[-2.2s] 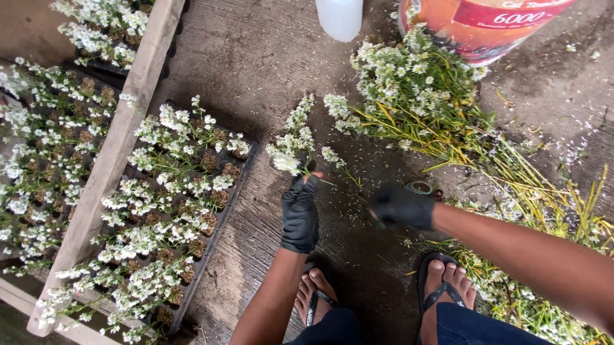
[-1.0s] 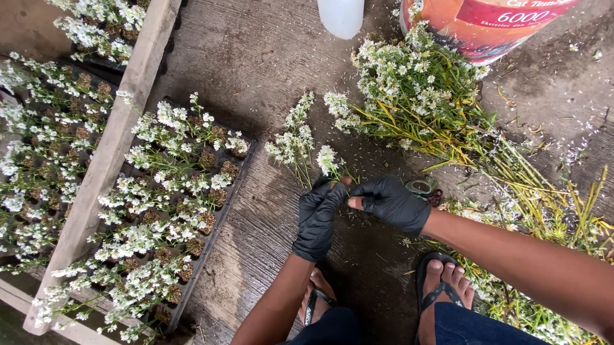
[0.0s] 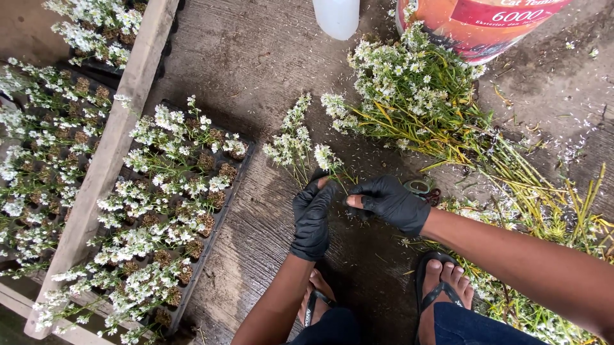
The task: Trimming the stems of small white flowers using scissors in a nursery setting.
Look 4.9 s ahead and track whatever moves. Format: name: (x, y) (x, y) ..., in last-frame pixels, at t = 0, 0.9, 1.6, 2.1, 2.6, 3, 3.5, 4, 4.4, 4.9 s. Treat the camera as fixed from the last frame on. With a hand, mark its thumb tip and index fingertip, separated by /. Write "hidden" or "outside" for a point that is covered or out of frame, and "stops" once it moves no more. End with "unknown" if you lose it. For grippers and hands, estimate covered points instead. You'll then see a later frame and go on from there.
teal-handled scissors: (413, 188) (413, 188) (413, 188) (413, 188) (413, 188) (413, 188) (404, 190) (397, 192) (393, 193) (399, 192)
short white flower sprig: (327, 162) (332, 162) (340, 158) (365, 142) (393, 142) (391, 146) (369, 152) (346, 161) (330, 173) (335, 175)
left hand: (333, 184)/(329, 174) (347, 183)/(337, 178) (352, 185)/(345, 177) (364, 193)/(353, 186) (441, 241)/(439, 241) (384, 170)/(384, 163) (371, 176)/(377, 169) (353, 181)/(357, 184) (329, 186)/(321, 173) (358, 187)/(346, 177)
right hand: (349, 200)/(347, 202) (347, 201)/(346, 203) (352, 187)/(350, 185) (364, 167)/(365, 167) (394, 169)/(393, 170) (397, 167)/(394, 163) (380, 174)/(373, 170) (362, 185)/(352, 177) (395, 201)/(397, 189) (414, 208)/(413, 189)

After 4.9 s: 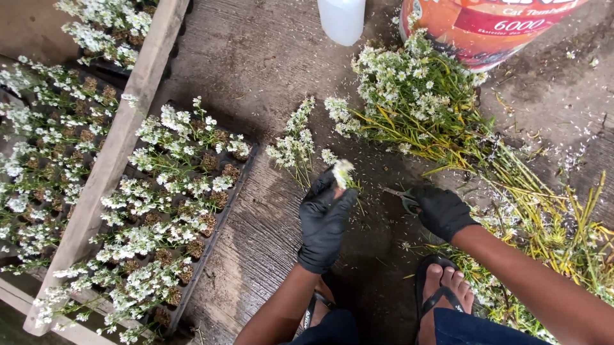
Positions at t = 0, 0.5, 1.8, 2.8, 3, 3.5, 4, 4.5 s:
short white flower sprig: (342, 176) (350, 177) (353, 180) stops
left hand: (365, 188)/(353, 179) (370, 197)/(361, 192) (359, 200)/(355, 191) (362, 199)/(360, 191) (361, 198)/(359, 190) (360, 197)/(359, 190) (359, 198)/(357, 189) (367, 199)/(359, 194)
right hand: (418, 212)/(417, 193) (416, 213)/(422, 200) (408, 218)/(404, 203) (408, 213)/(403, 206) (409, 212)/(405, 204) (410, 211)/(408, 202) (407, 211)/(405, 208) (399, 213)/(405, 198)

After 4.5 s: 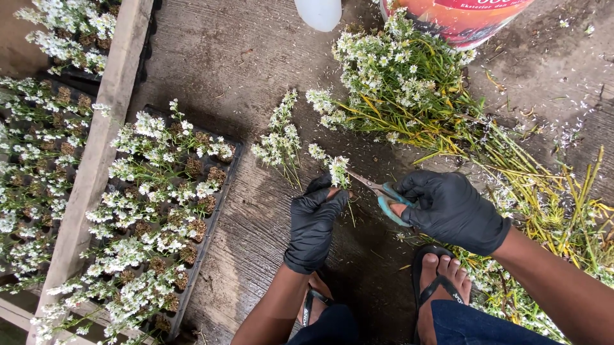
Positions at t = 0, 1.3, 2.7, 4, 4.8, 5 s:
teal-handled scissors: (380, 190) (390, 178) (366, 220) stops
short white flower sprig: (340, 174) (309, 174) (270, 190) hidden hidden hidden
elongated white flower sprig: (319, 153) (319, 153) (319, 153) (319, 153) (317, 158) (303, 166)
left hand: (352, 194)/(344, 191) (328, 188)/(320, 182) (289, 198)/(284, 195) (280, 203)/(278, 195) (284, 205)/(284, 195) (294, 198)/(292, 190)
right hand: (386, 208)/(391, 191) (391, 198)/(398, 184) (287, 205)/(289, 204) (324, 210)/(336, 208) (335, 176)/(341, 169) (328, 185)/(331, 186)

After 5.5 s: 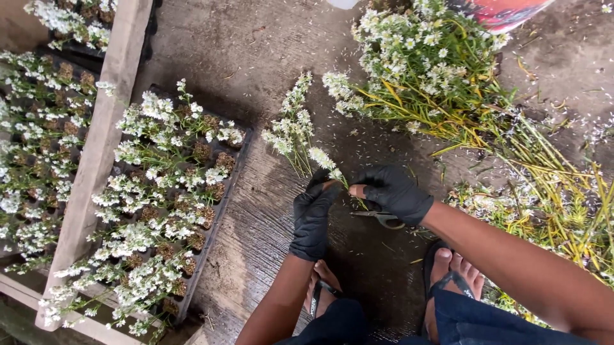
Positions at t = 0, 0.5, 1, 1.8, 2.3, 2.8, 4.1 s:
elongated white flower sprig: (326, 164) (344, 160) (342, 161) (350, 148) (378, 156) (376, 154) (355, 158)
left hand: (342, 186)/(333, 176) (352, 187)/(341, 176) (358, 181)/(346, 173) (365, 168)/(358, 162) (387, 186)/(384, 181) (388, 179)/(378, 170) (370, 186)/(366, 180)
right hand: (354, 184)/(350, 186) (358, 191)/(354, 189) (355, 191)/(354, 189) (446, 217)/(452, 214) (386, 199)/(393, 183) (399, 183)/(396, 180) (434, 210)/(438, 207)

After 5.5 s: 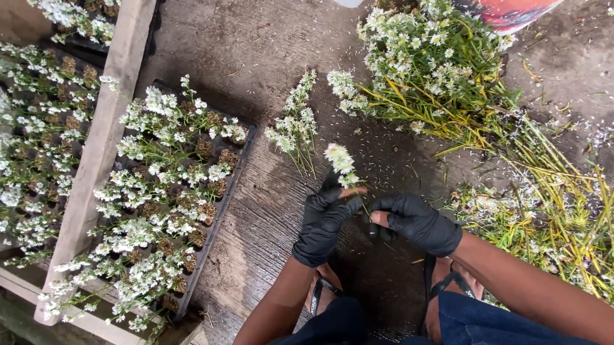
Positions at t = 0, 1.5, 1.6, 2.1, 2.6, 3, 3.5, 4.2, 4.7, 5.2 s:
teal-handled scissors: hidden (381, 213) (380, 214) (409, 182) (413, 185) (406, 182) (405, 182) (403, 185) (406, 182) (428, 165)
elongated white flower sprig: (342, 167) (356, 169) (355, 167) (356, 170) (359, 170) (363, 170) (364, 172) (363, 173) (367, 173) (359, 172)
left hand: (361, 203)/(356, 188) (377, 207)/(369, 198) (378, 204)/(369, 196) (378, 203)/(364, 189) (368, 202)/(368, 195) (369, 200)/(367, 188) (369, 198)/(359, 173) (367, 198)/(348, 168) (367, 199)/(358, 177) (361, 200)/(360, 195)
right hand: (373, 214)/(364, 214) (390, 221)/(388, 208) (391, 221)/(390, 208) (413, 202)/(414, 188) (431, 211)/(441, 182) (422, 204)/(432, 177) (419, 205)/(430, 177) (419, 209)/(426, 187) (423, 204)/(429, 182) (442, 188)/(449, 170)

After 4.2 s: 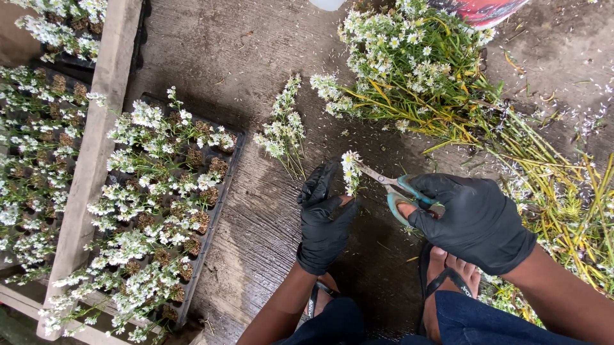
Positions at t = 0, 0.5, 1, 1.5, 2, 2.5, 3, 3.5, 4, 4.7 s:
teal-handled scissors: (390, 183) (393, 179) (413, 162) (439, 190) (425, 191) (346, 231) stops
elongated white flower sprig: (351, 172) (355, 173) (348, 172) (339, 170) (274, 139) (274, 139) hidden hidden hidden hidden
single small white blossom: hidden hidden (378, 132) (397, 157) (397, 157) (397, 157) hidden hidden hidden hidden
left hand: (356, 198)/(335, 169) (356, 199)/(346, 177) (350, 200)/(350, 195) (345, 197)/(341, 196) (291, 165)/(233, 155) (296, 195)/(288, 182) (302, 214)/(301, 205) (304, 209)/(301, 199) (302, 207)/(300, 197) (335, 192)/(341, 185)
right hand: (407, 207)/(413, 184) (410, 201)/(415, 178) (427, 185)/(434, 166) (438, 209)/(464, 188) (426, 209)/(452, 201) (355, 242)/(346, 232) (358, 162)/(354, 145) (380, 184)/(370, 169) (429, 208)/(428, 198) (469, 202)/(468, 206)

